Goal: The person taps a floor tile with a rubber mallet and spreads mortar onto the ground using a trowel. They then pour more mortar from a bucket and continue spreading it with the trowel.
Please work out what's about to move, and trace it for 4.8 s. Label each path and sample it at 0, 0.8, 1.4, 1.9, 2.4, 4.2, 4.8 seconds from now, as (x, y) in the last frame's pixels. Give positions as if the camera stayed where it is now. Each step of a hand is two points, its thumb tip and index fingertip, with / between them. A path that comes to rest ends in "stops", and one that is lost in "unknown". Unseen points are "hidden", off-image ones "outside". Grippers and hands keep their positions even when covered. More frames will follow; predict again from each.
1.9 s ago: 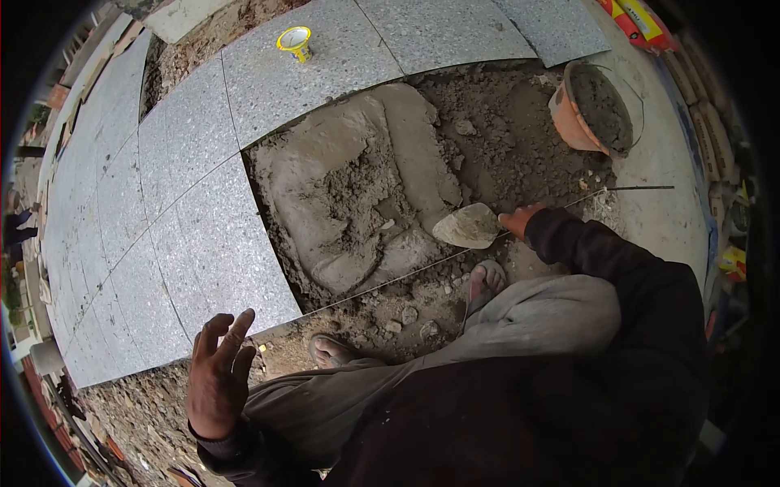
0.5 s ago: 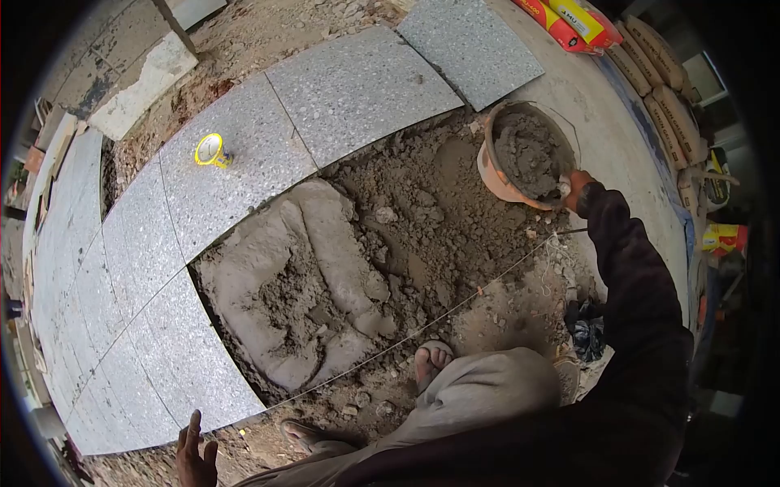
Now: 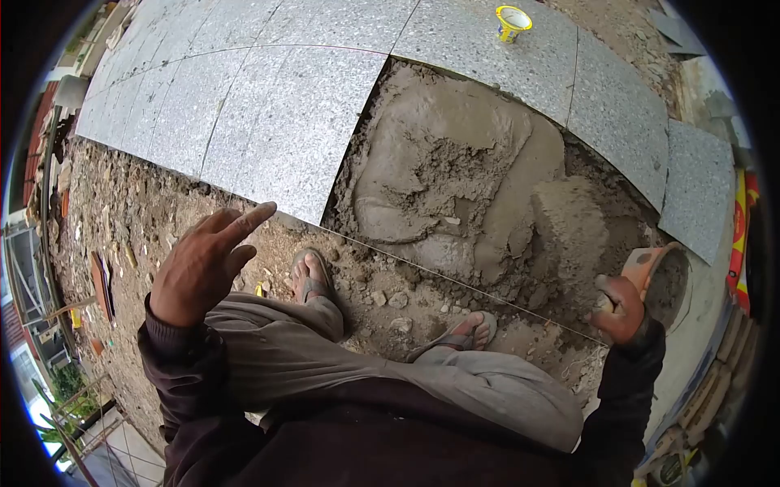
metal trowel with wooden handle: (575, 237) (438, 233) (479, 273) (385, 228) (383, 227) (549, 276) (615, 301)
left hand: (247, 252)/(267, 204) (302, 151)/(325, 125) (324, 112)/(349, 88) (315, 99)/(334, 69) (284, 121)/(305, 99) (296, 215)/(322, 202) unknown
right hand: (590, 314)/(590, 299) (461, 261)/(476, 269) (474, 293)/(462, 306) (395, 253)/(408, 263) (408, 249)/(424, 252) (562, 302)/(567, 305) unknown

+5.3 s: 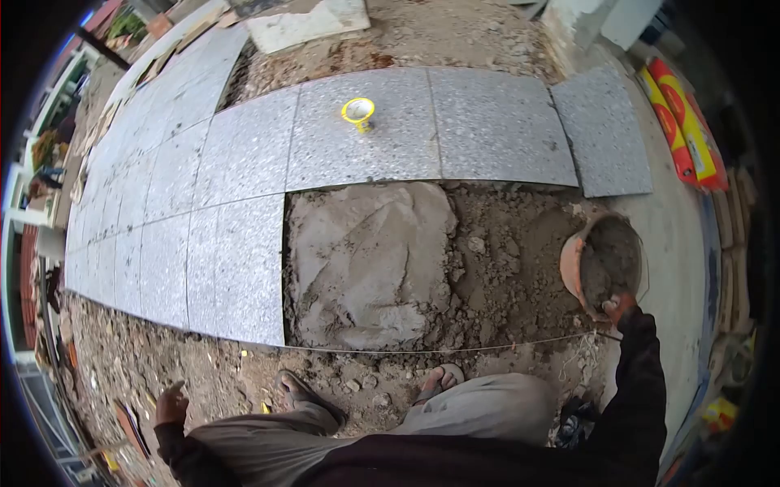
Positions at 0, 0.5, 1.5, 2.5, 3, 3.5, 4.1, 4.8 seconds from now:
metal trowel with wooden handle: (609, 282) (580, 267) (300, 304) (326, 241) (300, 216) (308, 268) (314, 322) (302, 326)
left hand: (183, 402)/(182, 384) (203, 362)/(202, 341) (199, 339)/(196, 313) (188, 328)/(188, 304) (177, 314)/(155, 276) (186, 323)/(156, 275) (214, 311)/(205, 269) (143, 296)/(104, 301)
right hand: (606, 306)/(612, 301) (585, 302)/(594, 311) (329, 337)/(337, 320) (332, 254)/(348, 251) (318, 245)/(324, 228) (328, 300)/(331, 285) (315, 321)/(335, 323) (308, 338)/(325, 340)

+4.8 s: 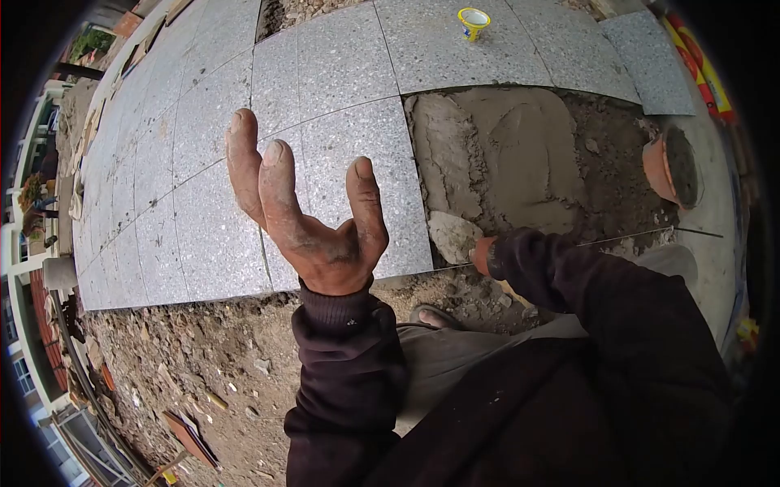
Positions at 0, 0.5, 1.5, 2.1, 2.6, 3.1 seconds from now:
metal trowel with wooden handle: (456, 239) (469, 263) (456, 131) (486, 177) (701, 168) (685, 161)
left hand: (362, 155)/(277, 145) (426, 149)/(367, 138) (399, 132)/(390, 78) (461, 130)/(524, 86) (324, 251)/(321, 201) (398, 295)/(384, 243)
right hand: (470, 250)/(484, 251) (490, 289)/(503, 281) (500, 146)/(500, 141) (508, 187)/(515, 183) (714, 186)/(715, 182) (689, 177)/(687, 177)

